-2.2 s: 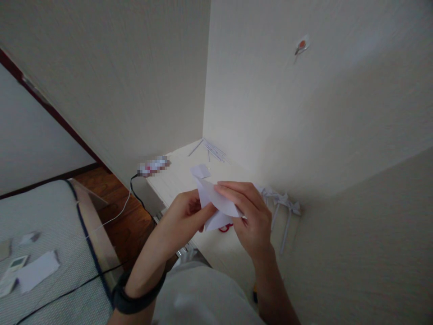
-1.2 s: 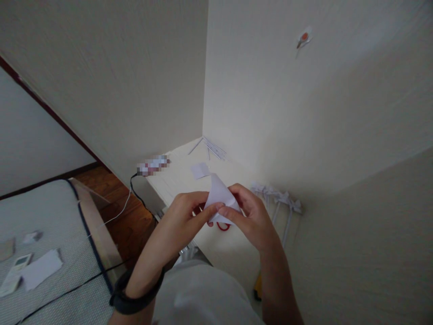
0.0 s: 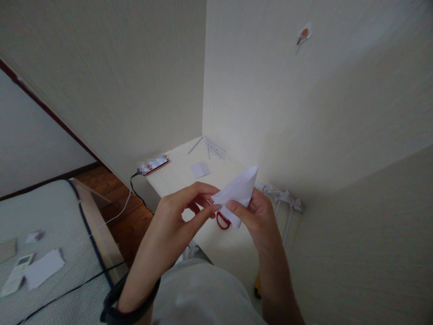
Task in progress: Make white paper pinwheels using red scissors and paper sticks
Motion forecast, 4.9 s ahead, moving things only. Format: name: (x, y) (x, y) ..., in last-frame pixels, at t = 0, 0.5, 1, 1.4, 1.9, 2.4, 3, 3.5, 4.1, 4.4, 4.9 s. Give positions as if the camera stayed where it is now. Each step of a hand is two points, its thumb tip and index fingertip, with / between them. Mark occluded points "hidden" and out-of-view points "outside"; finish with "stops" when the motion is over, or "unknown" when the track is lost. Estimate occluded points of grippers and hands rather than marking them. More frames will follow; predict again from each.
white folded paper sheet: (237, 191) (244, 191) (246, 189) (246, 189) (247, 189) (229, 189) (223, 190) (222, 189) (220, 188) (218, 187) (215, 186)
left hand: (218, 204)/(222, 198) (215, 200)/(221, 198) (216, 200)/(221, 199) (216, 199)/(221, 200) (216, 198)/(220, 202) (202, 193)/(206, 199) (199, 190)/(201, 195) (200, 191)/(202, 197) (195, 188)/(197, 193) stops
right hand: (223, 200)/(225, 195) (228, 195)/(228, 198) (229, 195)/(230, 198) (227, 195)/(231, 196) (224, 200)/(231, 197) (233, 196)/(237, 197) (230, 195)/(233, 200) (231, 193)/(238, 199) (225, 196)/(228, 200) (223, 196)/(226, 201) (221, 199)/(223, 202)

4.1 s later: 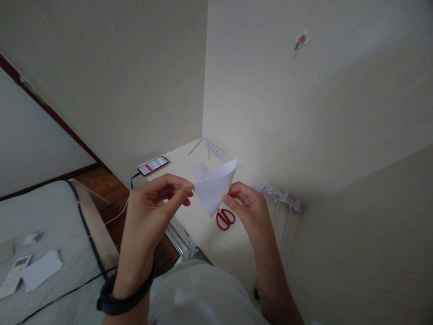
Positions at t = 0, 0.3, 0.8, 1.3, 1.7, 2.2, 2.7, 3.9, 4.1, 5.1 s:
white folded paper sheet: (215, 187) (214, 186) (211, 185) (210, 185) (209, 184) (207, 183) (205, 181) (202, 181) (202, 181) (209, 186)
left hand: (190, 187)/(192, 192) (190, 187)/(192, 191) (189, 186)/(189, 189) (188, 186)/(190, 192) (188, 186)/(187, 190) (186, 184)/(184, 190) (184, 182)/(182, 187) (181, 182)/(180, 186) (180, 183)/(178, 185) (188, 188)/(186, 192)
right hand: (221, 195)/(224, 199) (219, 196)/(222, 200) (217, 198)/(219, 202) (214, 201)/(216, 205) (213, 202)/(215, 206) (211, 203)/(213, 207) (209, 205)/(211, 207) (205, 209)/(207, 212) (204, 209)/(206, 212) (218, 191)/(220, 195)

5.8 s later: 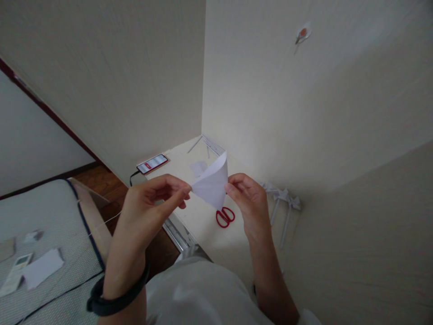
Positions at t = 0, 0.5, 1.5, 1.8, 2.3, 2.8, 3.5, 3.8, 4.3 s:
white folded paper sheet: (213, 183) (215, 185) (219, 191) (220, 192) (220, 194) (221, 194) (219, 191) (219, 183) (188, 179)
left hand: (190, 190)/(189, 195) (192, 192)/(190, 199) (195, 198)/(194, 204) (196, 199)/(195, 205) (195, 202)/(195, 208) (195, 203)/(196, 209) (198, 192)/(197, 199) (189, 181)/(190, 187) (167, 183)/(161, 185)
right hand: (223, 185)/(225, 187) (225, 183)/(228, 185) (229, 181)/(230, 184) (230, 180)/(231, 184) (230, 181)/(230, 183) (233, 180)/(233, 183) (234, 179)/(237, 183) (232, 184)/(231, 186) (203, 195)/(207, 197)

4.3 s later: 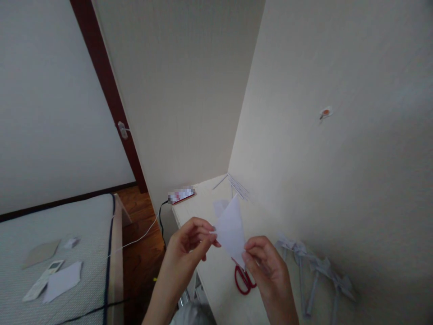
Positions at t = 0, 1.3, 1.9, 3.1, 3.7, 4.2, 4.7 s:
white folded paper sheet: (231, 231) (196, 237) (190, 238) (252, 238) (239, 248) (241, 249) (237, 244)
left hand: (218, 233)/(211, 233) (211, 255)/(207, 252) (208, 256)/(204, 263) (249, 256)/(242, 280) (224, 267)/(215, 296) (240, 265)/(229, 276) (242, 256)/(235, 268)
right hand: (242, 250)/(243, 252) (206, 267)/(202, 278) (198, 271)/(200, 281) (246, 252)/(244, 256) (256, 254)/(256, 264) (261, 254)/(259, 253) (249, 251)/(247, 251)

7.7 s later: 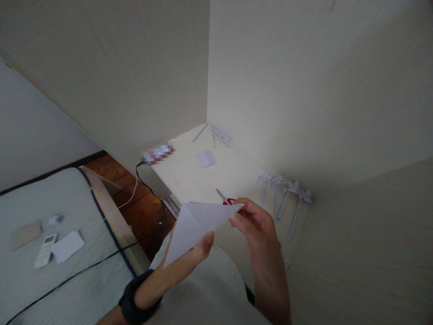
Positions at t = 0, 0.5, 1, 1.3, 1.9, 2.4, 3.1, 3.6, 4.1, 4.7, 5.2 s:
white folded paper sheet: (195, 226) (195, 219) (195, 213) (196, 209) (199, 207) (200, 206) (207, 205) (210, 204) (212, 202) (220, 196) (217, 196)
right hand: (228, 214)/(229, 214) (254, 202)/(255, 211) (210, 222)/(211, 220) (210, 217)/(212, 220) (210, 220)/(213, 216) (211, 220)/(215, 216) (215, 219)/(218, 215) (216, 217)/(218, 215) (218, 218)/(220, 213) (226, 210)/(228, 212) (210, 210)/(211, 213)

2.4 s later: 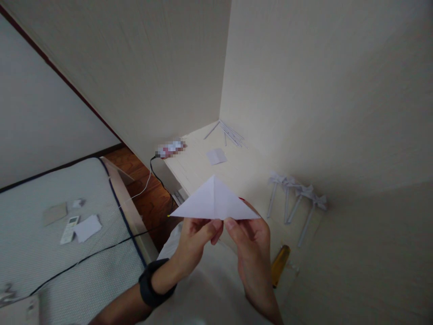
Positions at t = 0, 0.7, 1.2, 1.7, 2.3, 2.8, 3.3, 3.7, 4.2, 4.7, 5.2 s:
white folded paper sheet: (214, 201) (221, 201) (224, 200) (227, 198) (235, 193) (231, 193) (229, 189) (228, 190) (217, 187) (210, 175) (204, 175)
left hand: (222, 217)/(218, 225) (210, 216)/(203, 232) (202, 213)/(187, 230) (191, 206)/(184, 220) (184, 196)/(178, 213) (219, 202)/(217, 220) (222, 202)/(217, 216) (222, 203)/(216, 218) (210, 198)/(202, 216) (222, 198)/(216, 208) (224, 198)/(220, 206)
right hand: (225, 216)/(229, 212) (229, 215)/(233, 212) (230, 214)/(233, 212) (232, 214)/(234, 210) (241, 208)/(242, 210) (224, 206)/(225, 209) (225, 203)/(223, 205) (227, 202)/(224, 203) (244, 198)/(244, 199) (226, 204)/(233, 212) (223, 204)/(224, 212)

